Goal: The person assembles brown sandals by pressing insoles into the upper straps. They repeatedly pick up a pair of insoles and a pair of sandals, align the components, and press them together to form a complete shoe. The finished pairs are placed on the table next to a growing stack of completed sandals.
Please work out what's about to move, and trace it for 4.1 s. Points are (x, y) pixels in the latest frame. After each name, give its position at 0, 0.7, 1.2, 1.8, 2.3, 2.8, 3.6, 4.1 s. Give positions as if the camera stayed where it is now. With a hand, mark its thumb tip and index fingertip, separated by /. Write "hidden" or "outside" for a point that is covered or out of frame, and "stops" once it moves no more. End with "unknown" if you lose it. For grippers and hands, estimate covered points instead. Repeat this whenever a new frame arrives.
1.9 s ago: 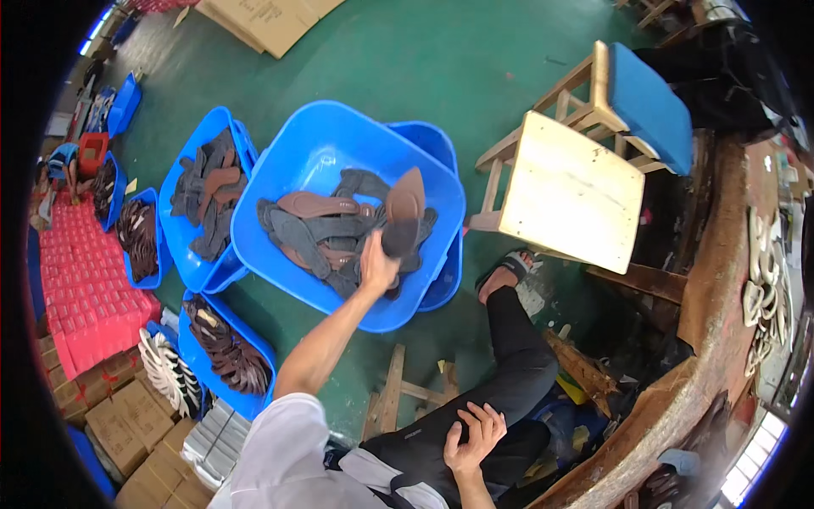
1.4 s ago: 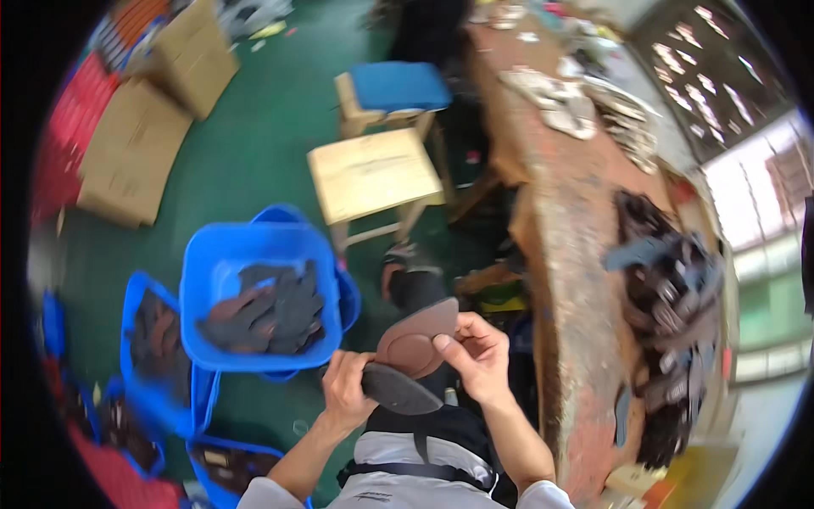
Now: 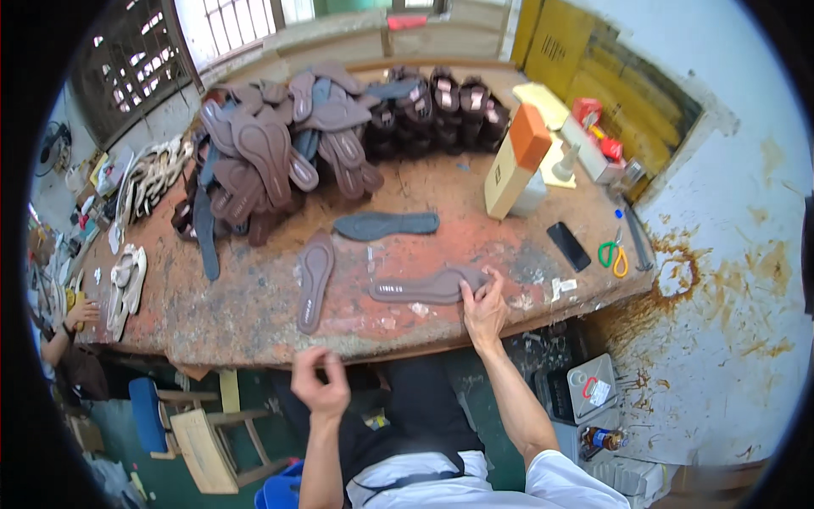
brown insole: (429, 286) (434, 306) (434, 306) (424, 288) (435, 292) (464, 313) (412, 313) (409, 316)
brown slingback sandal: hidden hidden hidden hidden (403, 94) (402, 301) (389, 310) (393, 311)
left hand: (330, 354)/(318, 346) (339, 436)/(337, 439) (343, 423)/(339, 427) (382, 314)/(380, 308) (436, 130)/(416, 111) (372, 348)/(368, 325) (346, 322)/(347, 318) (361, 327)/(347, 310)
right hand: (466, 285)/(489, 269) (489, 421)/(481, 434) (473, 375)/(471, 381) (422, 310)/(424, 282) (443, 309)/(451, 287) (466, 326)/(470, 300) (406, 320)/(398, 308) (406, 322)/(397, 311)

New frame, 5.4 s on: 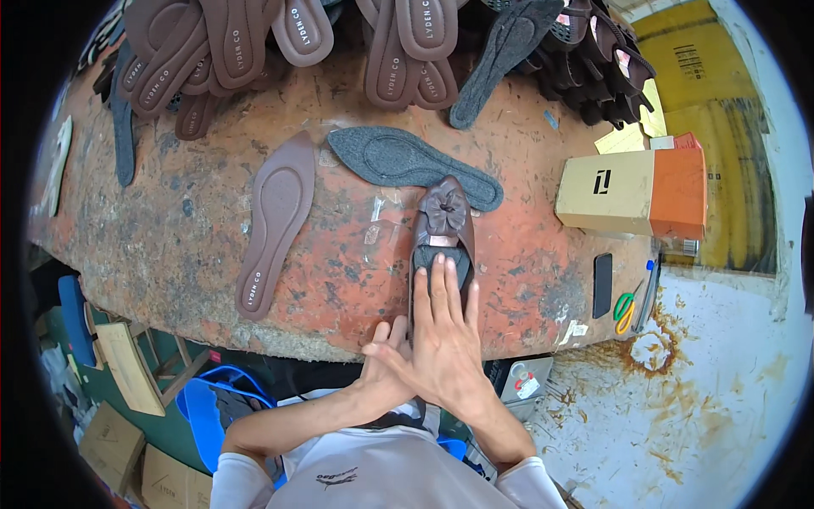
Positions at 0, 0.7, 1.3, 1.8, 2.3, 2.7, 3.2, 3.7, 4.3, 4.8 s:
brown insole: (440, 265) (443, 261) (438, 260) (296, 251) (172, 242) stops
brown insole: (276, 223) (276, 223) (276, 223) (276, 223) (273, 220) (520, 279) (502, 317) (522, 336) (467, 340) (403, 325)
brown slingback sandal: (443, 255) (441, 250) (441, 243) (448, 244) (174, 229) (171, 237) stops
brown slingback sandal: hidden hidden hidden hidden hidden hidden (597, 30) (651, 171) (415, 318) (391, 331)
brown slingback sandal: hidden hidden hidden hidden hidden hidden hidden (626, 174) (431, 229) (431, 229)
brown slingback sandal: hidden hidden hidden hidden hidden hidden hidden (586, 107) (403, 166) (403, 166)
left hand: (431, 362)/(428, 340) (439, 362)/(435, 333) (445, 356)/(439, 332) (461, 350)/(449, 328) (207, 322)/(196, 295) (424, 268)/(438, 209) (611, 104)/(609, 55) (560, 223)/(588, 146) (368, 346)/(361, 301) (321, 325)/(317, 306)
right hand: (369, 355)/(425, 281) (388, 328)/(434, 248) (392, 309)/(440, 240) (394, 257)/(445, 214) (283, 264)/(248, 238) (535, 261)/(535, 248) (509, 304)/(516, 294) (535, 332)/(527, 301) (474, 361)/(482, 344) (402, 348)/(396, 335)

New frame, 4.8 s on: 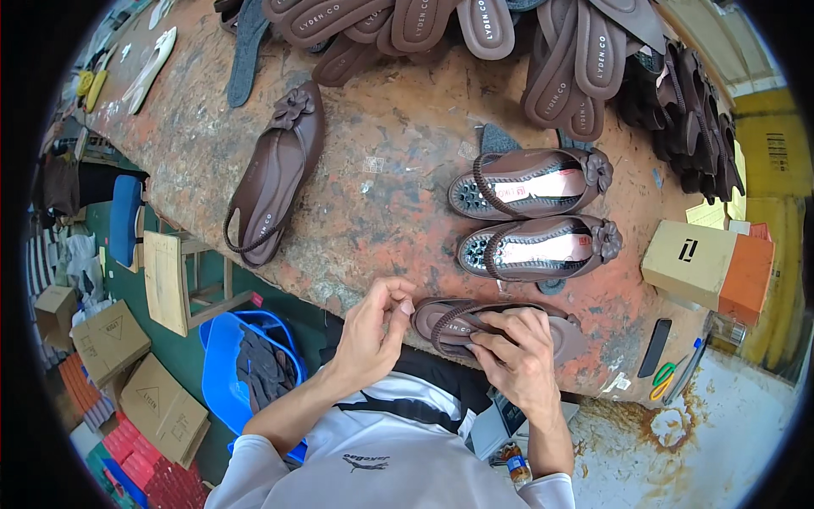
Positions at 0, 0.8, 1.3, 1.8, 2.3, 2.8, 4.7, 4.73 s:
brown insole: (490, 328) (484, 334) (490, 338) (546, 325) (550, 320) hidden hidden hidden
brown slingback sandal: (473, 331) (489, 333) (498, 337) (552, 317) (558, 311) (562, 313) (268, 175) (268, 175)
brown slingback sandal: (538, 248) (538, 248) (538, 248) (538, 248) (538, 248) (538, 248) (518, 299) (518, 288)
left hand: (407, 305)/(408, 286) (427, 317)/(423, 285) (435, 354)/(449, 340) (495, 386)/(509, 361) (499, 384)/(510, 354) (512, 380)/(522, 364) (456, 316)/(497, 270) (458, 306)/(495, 255)
right hand: (475, 350)/(477, 336) (498, 350)/(538, 322) (513, 332)/(546, 310) (472, 366)/(539, 328) (504, 321)/(561, 300) (536, 295)/(572, 297) (551, 243)/(559, 218) (552, 237)/(558, 210)

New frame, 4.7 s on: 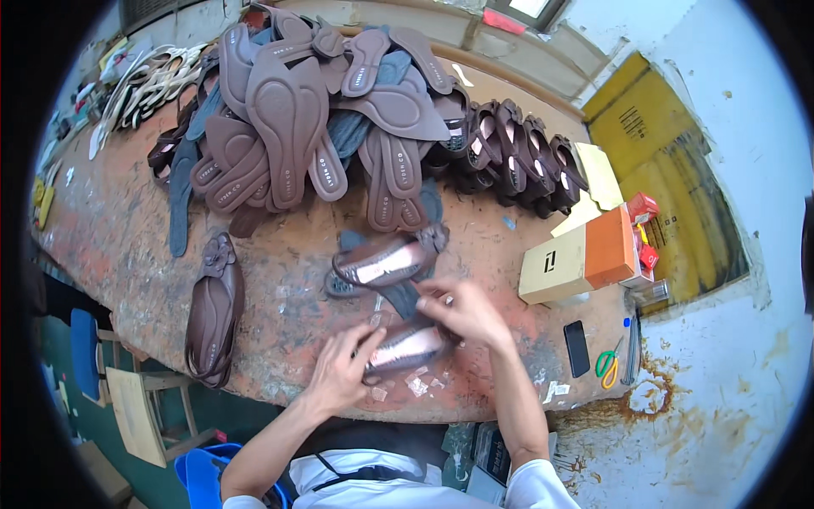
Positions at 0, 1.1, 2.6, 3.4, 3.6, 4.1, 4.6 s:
brown slingback sandal: (407, 349) (373, 355) (364, 377) (376, 379) (383, 379) (422, 341) (423, 340)
brown insole: hidden (284, 156) (394, 382) (390, 390) (391, 389) (420, 352) (420, 352)
left hand: (376, 380)/(383, 332) (238, 150)/(254, 133) (318, 372)/(319, 363) (338, 383)/(323, 356) (341, 390)/(338, 368) (417, 427)/(417, 408) (430, 419)/(422, 395)
right hand: (423, 305)/(425, 285) (267, 165)/(279, 154) (387, 401)/(384, 389) (411, 394)/(439, 368) (409, 390)/(433, 367) (384, 410)/(417, 358) (377, 378)/(425, 333)

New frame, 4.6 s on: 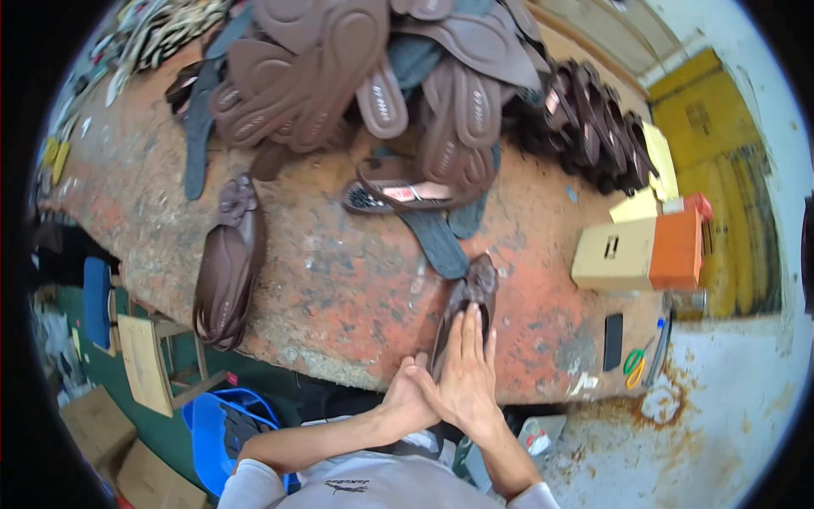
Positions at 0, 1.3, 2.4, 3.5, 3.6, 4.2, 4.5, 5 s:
brown slingback sandal: (466, 312) (165, 232) (153, 229) stops
brown slingback sandal: (407, 190) (407, 190) (447, 253) (421, 365) (420, 366) (439, 368) (472, 324) (464, 308)
brown insole: (460, 324) (167, 242) (149, 236) stops
brown insole: hidden (366, 39) (536, 355) (441, 360) (441, 361) (434, 369) (463, 350) (462, 320)
left hand: (457, 396)/(453, 368) (204, 297)/(172, 287) (405, 308)/(392, 278) (371, 360)/(353, 332) (372, 360)/(354, 332) (395, 388)/(399, 373) (446, 410)/(448, 387) (459, 398)/(453, 380)
right hand: (410, 351)/(468, 304) (321, 138)/(302, 107) (517, 372)/(547, 367) (410, 381)/(408, 368) (412, 385)/(417, 364) (454, 354)/(476, 333) (417, 411)/(452, 362) (414, 338)/(463, 300)

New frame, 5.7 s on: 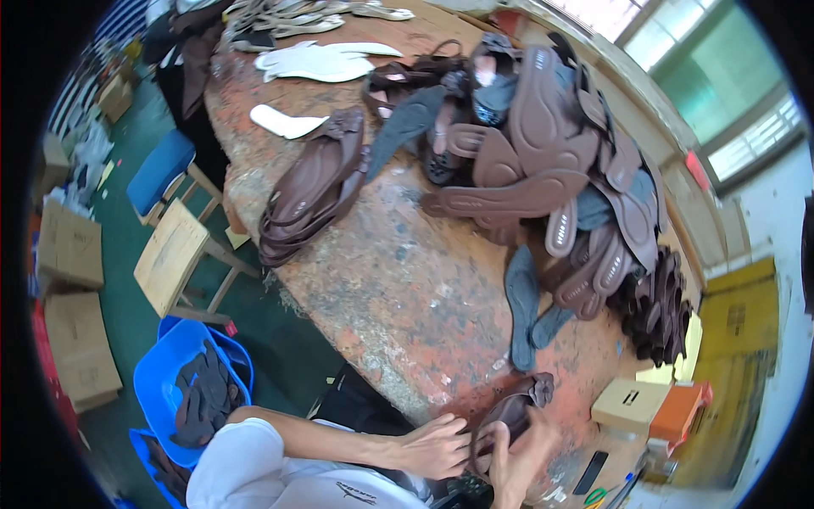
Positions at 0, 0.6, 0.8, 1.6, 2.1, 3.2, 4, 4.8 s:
brown slingback sandal: (509, 420) (318, 171) (324, 171) (334, 169) stops
brown insole: (505, 424) (313, 180) (320, 180) (322, 170) stops
brown insole: hidden hidden hidden (547, 455) (513, 448) (494, 438) (483, 423) (500, 425)
brown slingback sandal: hidden hidden hidden (693, 328) (674, 306) (505, 412) (485, 406) (525, 407)
brown slingback sandal: hidden hidden hidden (701, 349) (677, 333) (543, 362) stops
left hand: (468, 463)/(477, 445) (312, 236)/(264, 187) (312, 235)/(293, 211) (625, 365)/(647, 355) (649, 333)/(658, 321) (436, 416)/(461, 375) (426, 401)/(429, 372) (444, 464)/(446, 456)
right hand: (508, 427)/(548, 410) (343, 161)/(368, 142) (377, 153)/(382, 156) (545, 464)/(552, 454) (523, 452)/(532, 447) (492, 459)/(506, 444) (454, 430)/(464, 415) (474, 437)/(499, 421)

